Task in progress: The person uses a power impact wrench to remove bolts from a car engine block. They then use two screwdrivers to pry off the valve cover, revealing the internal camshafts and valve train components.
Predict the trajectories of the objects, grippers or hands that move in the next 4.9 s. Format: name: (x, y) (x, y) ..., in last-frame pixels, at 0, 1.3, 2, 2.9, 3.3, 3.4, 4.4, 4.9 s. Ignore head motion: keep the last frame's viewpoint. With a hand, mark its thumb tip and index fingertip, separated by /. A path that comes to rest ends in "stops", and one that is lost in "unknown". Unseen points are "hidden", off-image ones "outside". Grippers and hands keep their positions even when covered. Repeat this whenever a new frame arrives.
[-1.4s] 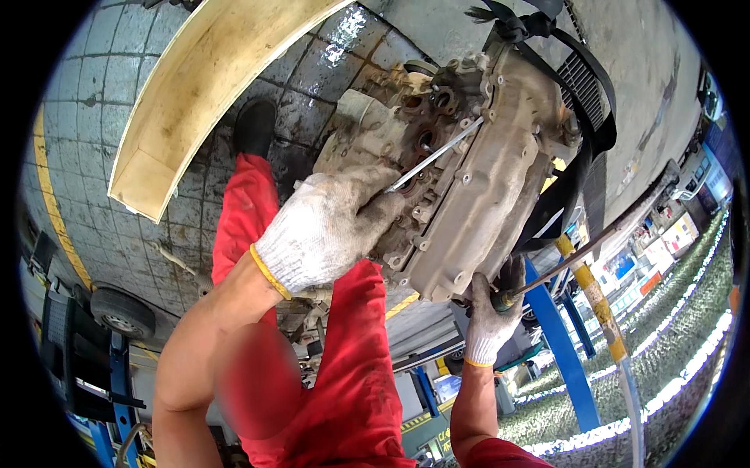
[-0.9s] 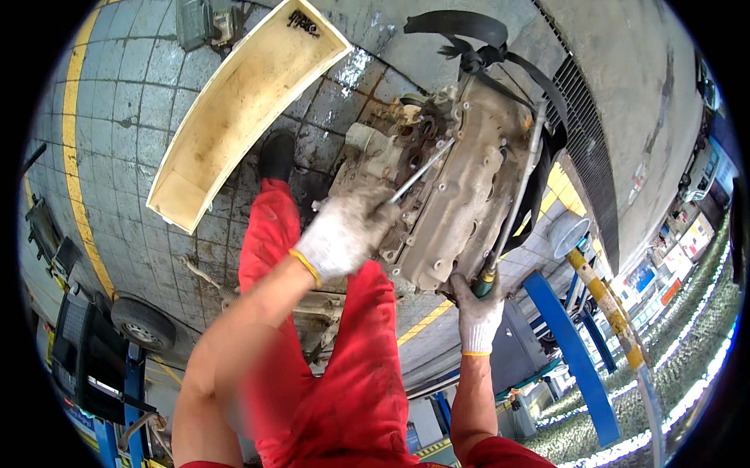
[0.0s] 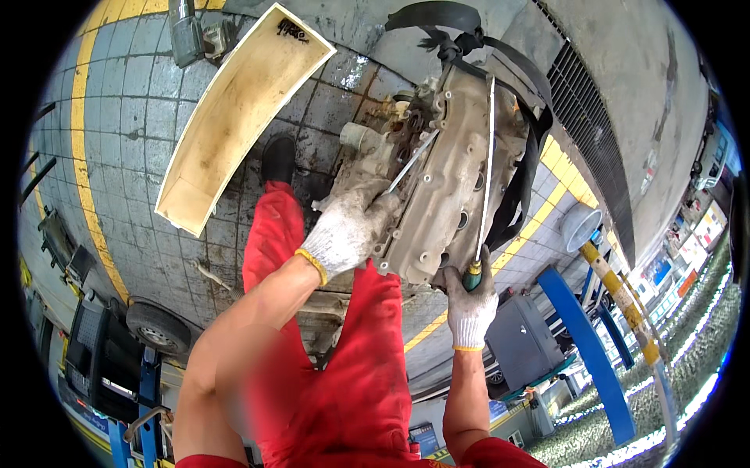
long green-handled screwdriver: (486, 193) (259, 231) (278, 244) (381, 226) (379, 238) (382, 243) (326, 239) (346, 260)
shorter flat screwdriver: (398, 178) (257, 197) (279, 209) (398, 193) (398, 199) (400, 204) (331, 203) hidden
knotted black strap: (539, 126) (524, 162) (460, 183) (421, 164) (387, 177) (373, 169) (371, 166) (371, 173)
left hand: (394, 201)/(386, 186) (279, 239)/(279, 235) (297, 252)/(292, 247) (403, 262)/(396, 232) (402, 250)/(388, 213) (407, 251)/(391, 215) (351, 238)/(340, 227) (365, 268)/(360, 248)
right hand: (452, 269)/(486, 248) (486, 225)/(539, 215) (461, 299)/(466, 240) (459, 283)/(501, 272) (411, 331)/(409, 313) (395, 329)/(388, 304) (437, 267)/(460, 257) (415, 281)/(451, 274)

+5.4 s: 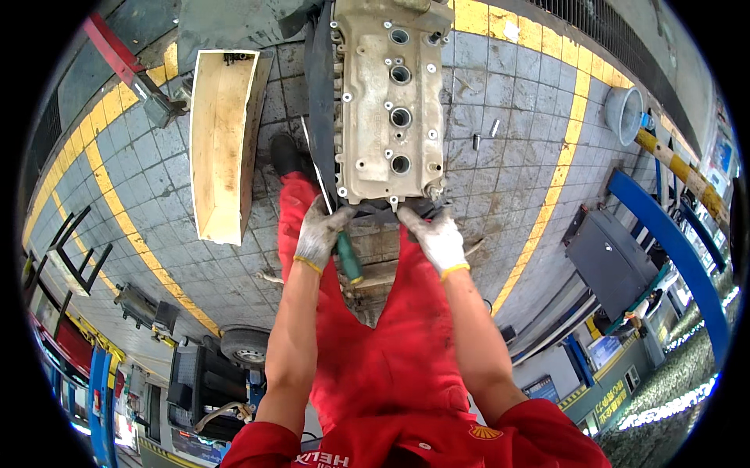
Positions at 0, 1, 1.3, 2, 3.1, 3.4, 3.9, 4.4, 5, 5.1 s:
metal valve cover: (393, 99) (399, 95) (393, 96) (404, 94) (544, 181) (541, 201) (549, 208) stops
long green-handled screwdriver: (328, 205) (313, 180) (308, 186) (313, 180) (280, 258) (310, 270) (365, 303) (372, 302) (373, 306) (372, 312)
shorter flat screwdriver: hidden (348, 164) (335, 166) (347, 159) (266, 218) hidden hidden hidden hidden hidden
left hand: (351, 211)/(342, 195) (361, 202)/(347, 182) (353, 199)/(348, 189) (358, 202)/(353, 190) (283, 254)/(302, 243) (303, 261)/(316, 251) (359, 294)/(367, 287) (367, 294)/(375, 287) (364, 296)/(372, 287) (361, 298)/(370, 289)
right hand: (398, 214)/(437, 204) (420, 166)/(453, 158) (429, 135)/(479, 107) (424, 37)/(458, 61) (529, 212)/(516, 209) (516, 243)/(504, 241) (529, 264)/(518, 262) (533, 261)/(523, 257) (535, 261)/(526, 256) (528, 252)/(518, 248)

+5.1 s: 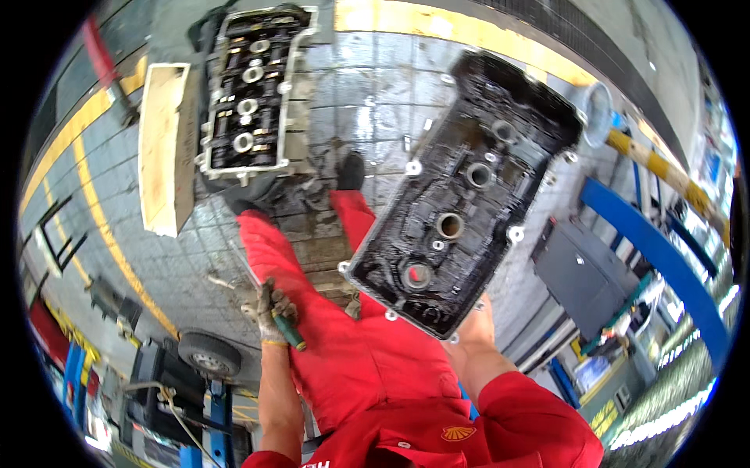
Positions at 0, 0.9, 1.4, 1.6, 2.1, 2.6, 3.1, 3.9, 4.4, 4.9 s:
metal valve cover: (466, 197) (455, 187) (406, 160) (296, 154) (173, 191) (189, 187) (188, 184) (152, 227) (151, 221) (156, 221)
long green-handled screwdriver: (270, 304) (266, 292) (264, 297) (254, 294) (232, 315) (207, 299) (223, 293) (225, 297) (221, 297) (184, 277)
shorter flat screwdriver: hidden hidden hidden (242, 275) hidden hidden hidden hidden hidden (186, 265)
left hand: (260, 288)/(268, 280) (260, 282)/(269, 274) (260, 288)/(266, 284) (248, 285)/(258, 278) (215, 281)/(221, 280) (210, 300)/(214, 295) (217, 286)/(219, 279) (223, 294)/(223, 285) (218, 294)/(221, 287) (186, 272)/(199, 264)
right hand: (439, 250)/(431, 246) (424, 253)/(419, 246) (379, 246)/(380, 233) (309, 278)/(319, 254) (160, 207)/(165, 201) (177, 185)/(180, 186) (177, 175)/(178, 179) (145, 224)/(142, 199) (152, 224)/(148, 197) (211, 309)/(227, 259)

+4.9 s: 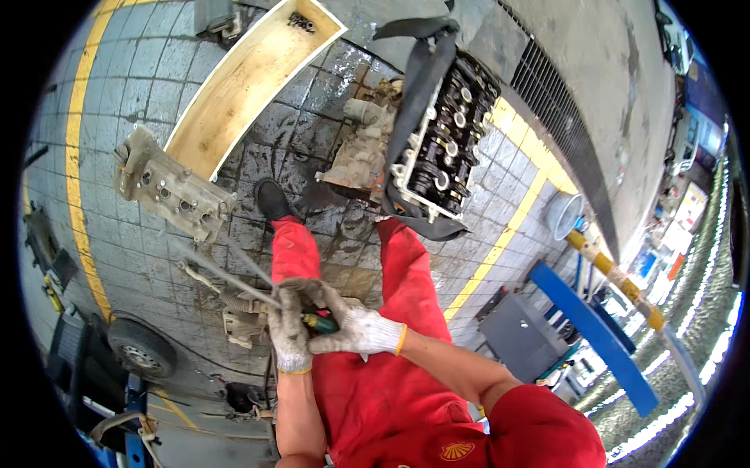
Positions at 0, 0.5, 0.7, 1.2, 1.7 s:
long green-handled screwdriver: (260, 295) (469, 253) (455, 249) (447, 252) (468, 248)
shorter flat screwdriver: (267, 278) (475, 239) (465, 253) (459, 258) hidden
left hand: (285, 292)/(299, 283) (398, 207)/(380, 187) (350, 159)/(334, 146) (368, 156)/(337, 147) (358, 164)/(347, 146)
right hand: (312, 343)/(322, 281) (440, 321)/(443, 305) (461, 307)/(471, 293) (472, 298)/(481, 285) (463, 303)/(471, 290)

